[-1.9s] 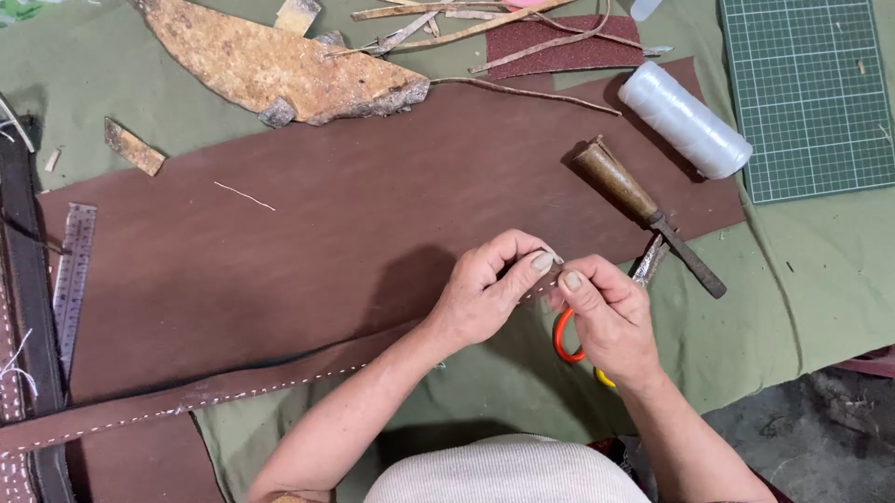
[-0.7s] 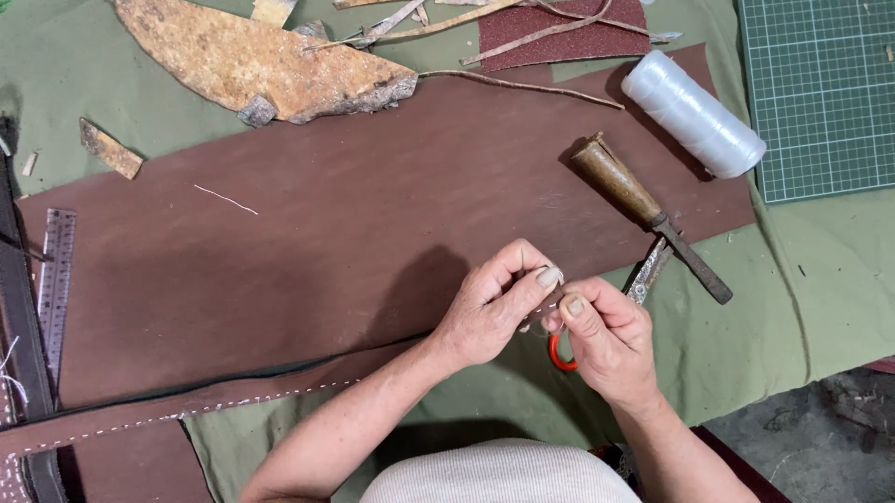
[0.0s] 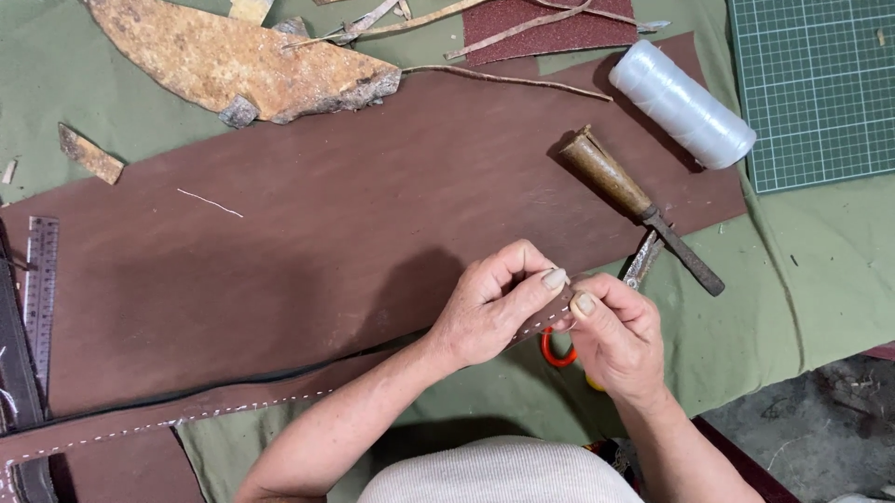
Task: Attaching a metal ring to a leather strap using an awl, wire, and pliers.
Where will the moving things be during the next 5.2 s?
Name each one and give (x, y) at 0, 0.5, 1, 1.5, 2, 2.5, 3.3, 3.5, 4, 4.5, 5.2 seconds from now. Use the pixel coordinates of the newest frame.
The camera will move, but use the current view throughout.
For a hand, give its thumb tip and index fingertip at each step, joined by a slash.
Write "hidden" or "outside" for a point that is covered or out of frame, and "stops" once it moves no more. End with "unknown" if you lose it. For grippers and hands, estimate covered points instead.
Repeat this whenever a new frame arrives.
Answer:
brown leather strap with white stitching: (277, 388) (285, 389) (287, 384) (285, 389) (284, 389) (283, 390) (291, 389) (287, 391) (289, 387) (296, 380) (280, 400)
left hand: (558, 274)/(558, 290) (566, 279)/(564, 296) (568, 291)/(574, 294) (556, 281)/(563, 296) (576, 293)/(577, 302) (566, 289)/(566, 301) (578, 296)/(563, 302) (577, 293)/(564, 302) (581, 281)/(560, 300) (583, 284)/(556, 302) (571, 259)/(566, 282)
right hand: (580, 301)/(566, 315) (582, 307)/(572, 327) (598, 310)/(579, 300) (585, 309)/(571, 311) (581, 307)/(570, 318) (567, 300)/(558, 287) (620, 319)/(583, 318) (586, 312)/(571, 320) (588, 305)/(572, 328) (588, 312)/(576, 332) (595, 287)/(578, 299)

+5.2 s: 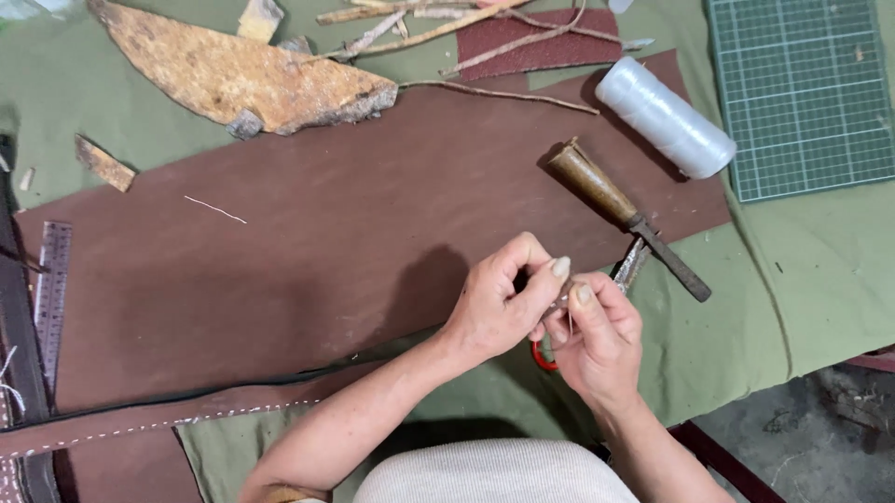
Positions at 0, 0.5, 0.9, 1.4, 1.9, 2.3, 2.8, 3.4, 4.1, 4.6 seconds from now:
brown leather strap with white stitching: (277, 397) (279, 414) (282, 400) (295, 390) (303, 390) (307, 386) (304, 378) (311, 365) (293, 399) (293, 406)
left hand: (557, 266)/(552, 288) (565, 267)/(557, 294) (561, 264)/(556, 291) (562, 269)/(551, 290) (574, 276)/(555, 296) (577, 275)/(559, 297) (573, 272)/(552, 299) (573, 271)/(555, 294) (560, 293)/(550, 303) (540, 306)/(539, 296)
right hand: (580, 293)/(565, 305) (593, 285)/(563, 318) (585, 287)/(558, 325) (588, 285)/(578, 322) (580, 295)/(569, 321) (585, 302)/(579, 338) (595, 298)/(577, 330) (597, 295)/(584, 329) (574, 275)/(557, 308) (561, 281)/(541, 253)

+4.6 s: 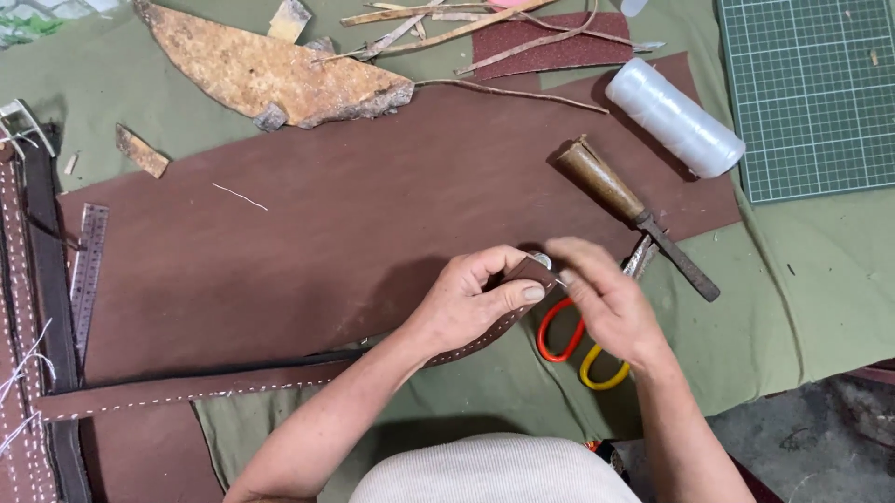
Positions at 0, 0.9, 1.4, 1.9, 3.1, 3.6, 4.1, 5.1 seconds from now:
brown leather strap with white stitching: (308, 374) (268, 413) (245, 422) (239, 394) (293, 371) (303, 362) (295, 372) (299, 360)
wooden-handled awl: (540, 260) (560, 340) (519, 352) (468, 283) hidden hidden hidden hidden
left hand: (543, 293)/(543, 285) (478, 358)/(484, 362) (452, 373)/(454, 378) (433, 303)/(434, 304) (495, 270)/(490, 308) (515, 270)/(502, 305) (522, 265)/(505, 298) (517, 261)/(482, 292)
right hand: (566, 275)/(548, 248) (570, 347)/(577, 327) (530, 358)/(522, 331) (465, 295)/(471, 265) (520, 287)/(510, 316) (538, 293)/(528, 322) (559, 282)/(536, 308) (541, 272)/(554, 313)

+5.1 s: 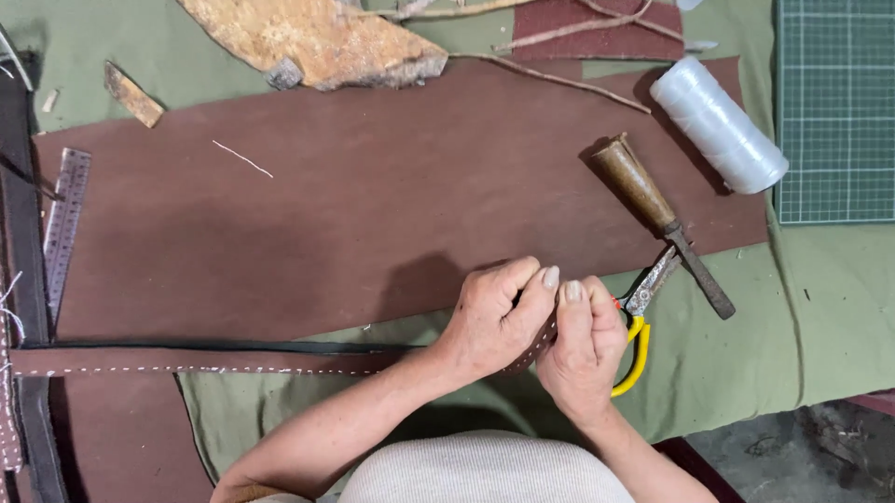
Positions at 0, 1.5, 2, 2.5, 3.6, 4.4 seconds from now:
brown leather strap with white stitching: (301, 362) (316, 384) (305, 384) (282, 397) (274, 407) (274, 403)
wooden-handled awl: hidden hidden hidden (497, 278) (517, 316) (516, 316)
left hand: (550, 274)/(508, 303) (548, 277)/(524, 317) (528, 263)/(515, 301) (491, 246)/(478, 253) (457, 264)/(459, 239) (459, 263)/(460, 244)
right hand: (572, 286)/(580, 331) (565, 292)/(549, 324) (558, 285)/(549, 250) (492, 291)/(493, 262) (510, 329)/(523, 306) (511, 331)/(522, 307)

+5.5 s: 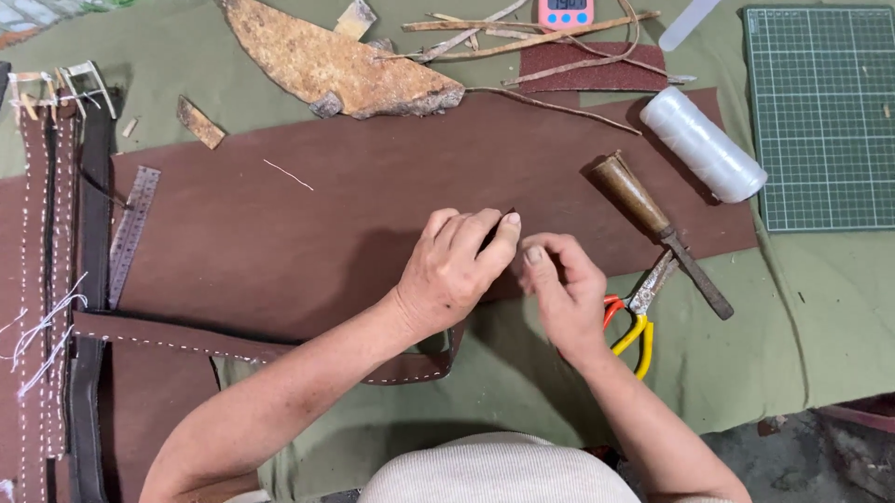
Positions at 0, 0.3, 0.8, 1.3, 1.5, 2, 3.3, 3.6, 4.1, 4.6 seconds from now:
brown leather strap with white stitching: (273, 354) (276, 357) (384, 374) (302, 363) (300, 362) (300, 365) (313, 373) (312, 373) (317, 361) (314, 370)
wooden-handled awl: hidden hidden hidden hidden (468, 230) (446, 226) (582, 234) (580, 236) (574, 231) (564, 231)
left hand: (503, 236)/(514, 222) (506, 249)/(514, 238) (515, 247)/(510, 255) (514, 268)/(517, 267) (515, 271)/(517, 268) (499, 280)/(500, 273) (507, 249)/(503, 245) (508, 249)/(504, 244) (513, 233)/(518, 204) (572, 247)/(570, 209)
right hand: (534, 251)/(522, 249) (530, 245)/(521, 252) (540, 248)/(532, 254) (523, 227)/(515, 252) (510, 251)/(519, 252) (476, 247)/(478, 222) (591, 223)/(592, 223) (590, 226)/(593, 224) (549, 238)/(564, 222) (565, 244)/(573, 222)

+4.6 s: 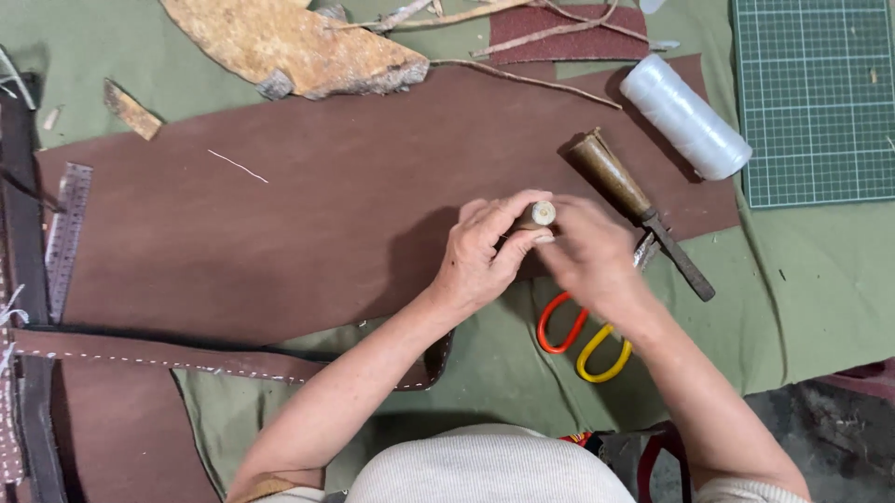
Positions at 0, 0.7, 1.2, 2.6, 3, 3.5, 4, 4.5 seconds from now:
wooden-handled awl: (540, 215) (502, 231) (510, 231) hidden hidden hidden (513, 244) (543, 269)
rusty metal chisel with conical handle: (638, 205) (557, 222) (555, 217) (664, 201) stops
left hand: (548, 233)/(545, 191) (534, 234)/(527, 204) (525, 236)/(517, 221) (487, 234)/(467, 223) (480, 233)/(468, 223) (481, 231)/(474, 219) (483, 234)/(481, 225) (489, 237)/(491, 220)
right hand: (543, 227)/(550, 203) (619, 260)/(626, 185) (581, 259)/(593, 193) (537, 243)/(532, 244) (523, 245)/(519, 244) (529, 209)/(558, 221) (540, 269)/(533, 254) (550, 273)/(553, 292)

